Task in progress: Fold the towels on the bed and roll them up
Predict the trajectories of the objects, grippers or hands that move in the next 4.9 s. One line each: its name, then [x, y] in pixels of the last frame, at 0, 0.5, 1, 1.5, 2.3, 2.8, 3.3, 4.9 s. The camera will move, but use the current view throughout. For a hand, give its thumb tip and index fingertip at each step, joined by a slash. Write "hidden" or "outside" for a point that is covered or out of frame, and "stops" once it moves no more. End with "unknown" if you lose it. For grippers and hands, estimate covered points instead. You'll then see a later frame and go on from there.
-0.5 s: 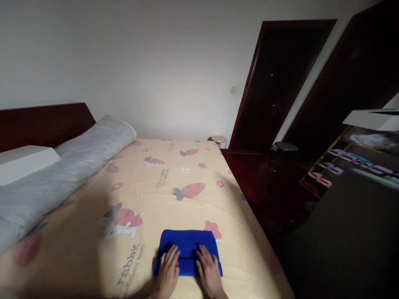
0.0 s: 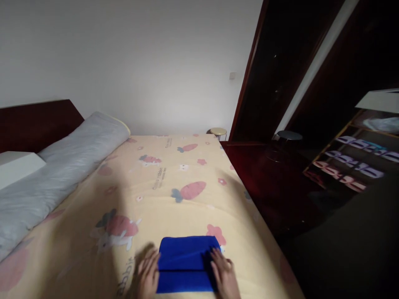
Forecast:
left hand: [156, 271]/[163, 254] [171, 257]/[174, 241] [154, 256]/[153, 240] [165, 291]/[176, 269] [181, 280]/[185, 259] [171, 290]/[171, 269] [151, 289]/[162, 271] [167, 275]/[175, 251]
right hand: [210, 267]/[206, 255] [209, 259]/[207, 247] [226, 266]/[222, 250] [214, 289]/[204, 270] [193, 277]/[189, 258] [215, 288]/[214, 266] unknown

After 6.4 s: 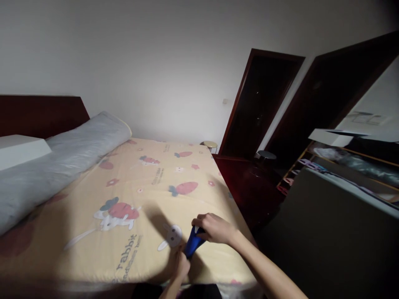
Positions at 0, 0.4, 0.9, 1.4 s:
plain blue towel: [194, 242] [216, 246] [235, 192] [238, 225]
left hand: [189, 258]/[188, 244] [184, 284]/[188, 254] [175, 283]/[181, 259] [171, 283]/[182, 260]
right hand: [200, 238]/[195, 231] [222, 235]/[216, 227] [245, 189]/[240, 184] [250, 251]/[243, 243]

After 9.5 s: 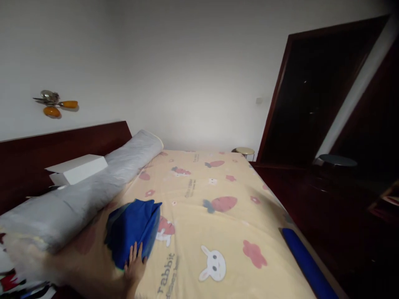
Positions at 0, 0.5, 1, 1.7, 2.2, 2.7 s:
blue towel with green trim: [135, 228] [134, 229] [154, 223] outside outside [256, 296]
left hand: [143, 251]/[143, 240] [128, 245]/[129, 251] [182, 224]/[178, 230] [272, 282]/[263, 271] [261, 274]/[249, 272] [197, 248]/[192, 235]

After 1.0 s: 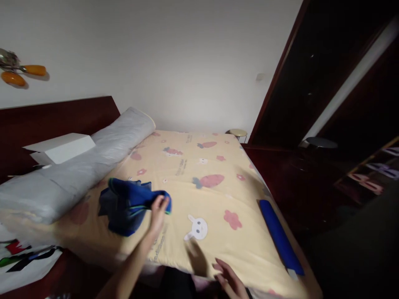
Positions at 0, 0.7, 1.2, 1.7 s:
blue towel with green trim: [140, 198] [227, 258] [219, 262] [224, 250]
left hand: [167, 198]/[165, 203] [239, 240]/[234, 232] [230, 235]/[222, 234] [178, 217]/[176, 207]

